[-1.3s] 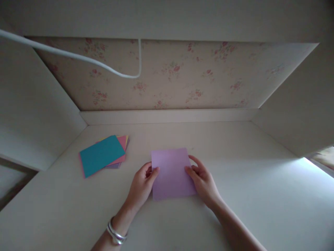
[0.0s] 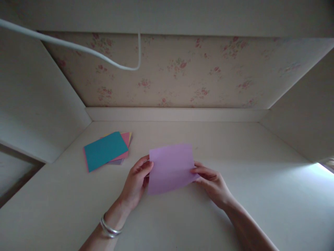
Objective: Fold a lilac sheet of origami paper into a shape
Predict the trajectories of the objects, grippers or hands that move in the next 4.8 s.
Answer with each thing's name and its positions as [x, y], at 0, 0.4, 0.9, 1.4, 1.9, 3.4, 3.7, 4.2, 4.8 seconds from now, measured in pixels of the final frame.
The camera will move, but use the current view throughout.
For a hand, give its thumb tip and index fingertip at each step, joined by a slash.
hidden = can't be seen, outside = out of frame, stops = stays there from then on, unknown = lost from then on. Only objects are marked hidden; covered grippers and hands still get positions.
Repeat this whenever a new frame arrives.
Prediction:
lilac origami paper sheet: [172, 167] [179, 166] [180, 171] [182, 174] [184, 179] [184, 178] [181, 170] [183, 170] [184, 169]
left hand: [155, 163]/[156, 156] [159, 167]/[161, 162] [168, 173]/[165, 165] [168, 174]/[169, 167] [169, 176]/[171, 169] [166, 174]/[169, 169] [161, 172]/[164, 164] [163, 175]/[166, 166] [177, 182]/[161, 163]
right hand: [194, 178]/[192, 174] [199, 164]/[194, 164] [197, 164]/[197, 164] [198, 163]/[198, 159] [199, 164]/[198, 159] [198, 164]/[200, 154] [210, 161]/[195, 156] [185, 172]/[180, 172] [186, 173]/[181, 177]

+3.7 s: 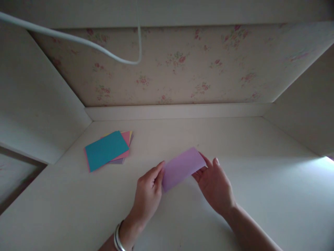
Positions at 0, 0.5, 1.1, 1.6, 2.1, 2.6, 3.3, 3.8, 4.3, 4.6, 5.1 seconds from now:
lilac origami paper sheet: [183, 168] [185, 167] [186, 167] [185, 167] [185, 167] [183, 164] [180, 163] [192, 169] [181, 164] [181, 164] [182, 168]
left hand: [163, 170]/[166, 162] [165, 173]/[168, 164] [179, 180]/[162, 161] [184, 183]/[181, 179] [185, 184]/[183, 185] [183, 182]/[181, 183] [180, 180]/[179, 181] [186, 187]/[185, 193] [175, 177]/[175, 184] [173, 177]/[174, 181] [174, 177]/[174, 180]
right hand: [213, 158]/[197, 153] [187, 169]/[182, 170] [188, 170]/[184, 175] [187, 171]/[186, 178] [199, 162]/[192, 168] [180, 182]/[176, 187] [200, 167]/[189, 167] [195, 170]/[188, 185] [217, 156]/[206, 152] [202, 163]/[200, 156] [201, 164]/[197, 158]

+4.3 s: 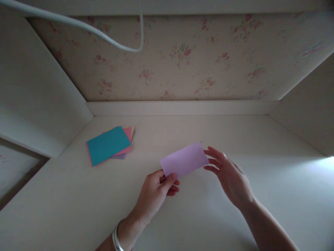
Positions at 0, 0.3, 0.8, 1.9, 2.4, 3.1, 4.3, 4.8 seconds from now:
lilac origami paper sheet: [184, 160] [184, 161] [184, 164] [185, 168] [185, 174] [187, 176] stops
left hand: [178, 173]/[178, 180] [176, 173]/[176, 178] [177, 173]/[177, 176] [163, 175]/[162, 156] [172, 195]/[178, 191] [175, 191]/[181, 189] [169, 183]/[174, 181] [167, 183]/[170, 177]
right hand: [221, 154]/[210, 149] [206, 160]/[203, 153] [205, 161]/[200, 155] [208, 178]/[201, 177] [203, 195]/[200, 196] [208, 185]/[203, 183] [208, 182]/[205, 176] [208, 182]/[205, 176]

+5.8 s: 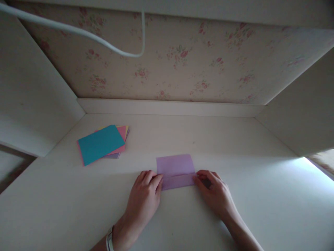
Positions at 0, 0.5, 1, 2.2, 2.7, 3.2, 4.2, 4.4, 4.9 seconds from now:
left hand: [159, 182]/[164, 177] [154, 186]/[169, 180] [156, 185]/[169, 180] [175, 198]/[177, 183] [176, 199]/[177, 184] [176, 200]/[177, 184] [175, 210]/[176, 186] stops
right hand: [197, 176]/[196, 175] [196, 177]/[195, 175] [196, 179]/[189, 171] [196, 178]/[191, 170] [197, 178]/[191, 170] [197, 178]/[191, 170] [198, 181]/[192, 173] [181, 200]/[174, 185] [190, 204]/[186, 184]

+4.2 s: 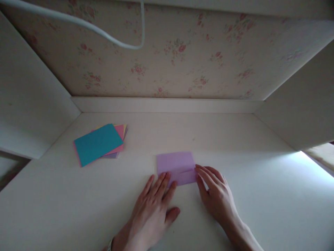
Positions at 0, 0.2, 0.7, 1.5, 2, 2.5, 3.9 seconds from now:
lilac origami paper sheet: [176, 168] [176, 168] [176, 169] [174, 177] [184, 187] [185, 186] [177, 172]
left hand: [176, 208]/[177, 183] [177, 208]/[177, 184] [176, 207]/[177, 183] [163, 195]/[172, 197] [166, 204]/[172, 207] [156, 189]/[168, 187] [169, 191]/[174, 191]
right hand: [198, 178]/[192, 170] [182, 197]/[174, 182] [191, 201]/[186, 181] [203, 197]/[198, 191] [202, 180]/[201, 167] [200, 179]/[195, 174] [204, 180]/[200, 178]

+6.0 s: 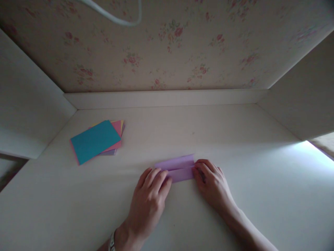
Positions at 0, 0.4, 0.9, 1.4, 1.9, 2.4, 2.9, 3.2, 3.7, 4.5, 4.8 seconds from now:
left hand: [162, 185]/[173, 179] [169, 191]/[175, 178] [171, 189]/[175, 174] [172, 189]/[175, 173] [170, 190]/[173, 176] [172, 189]/[174, 175] [174, 192]/[174, 174] [176, 194]/[174, 176] [178, 202]/[175, 177] [181, 204]/[176, 178] [178, 200]/[177, 176]
right hand: [195, 168]/[194, 168] [197, 168]/[190, 161] [196, 169]/[189, 162] [196, 169]/[189, 162] [197, 169]/[189, 160] [196, 168]/[189, 161] [197, 169]/[189, 161] [197, 168]/[189, 161] [175, 199]/[169, 181] [196, 191]/[194, 173] [199, 189]/[200, 169]

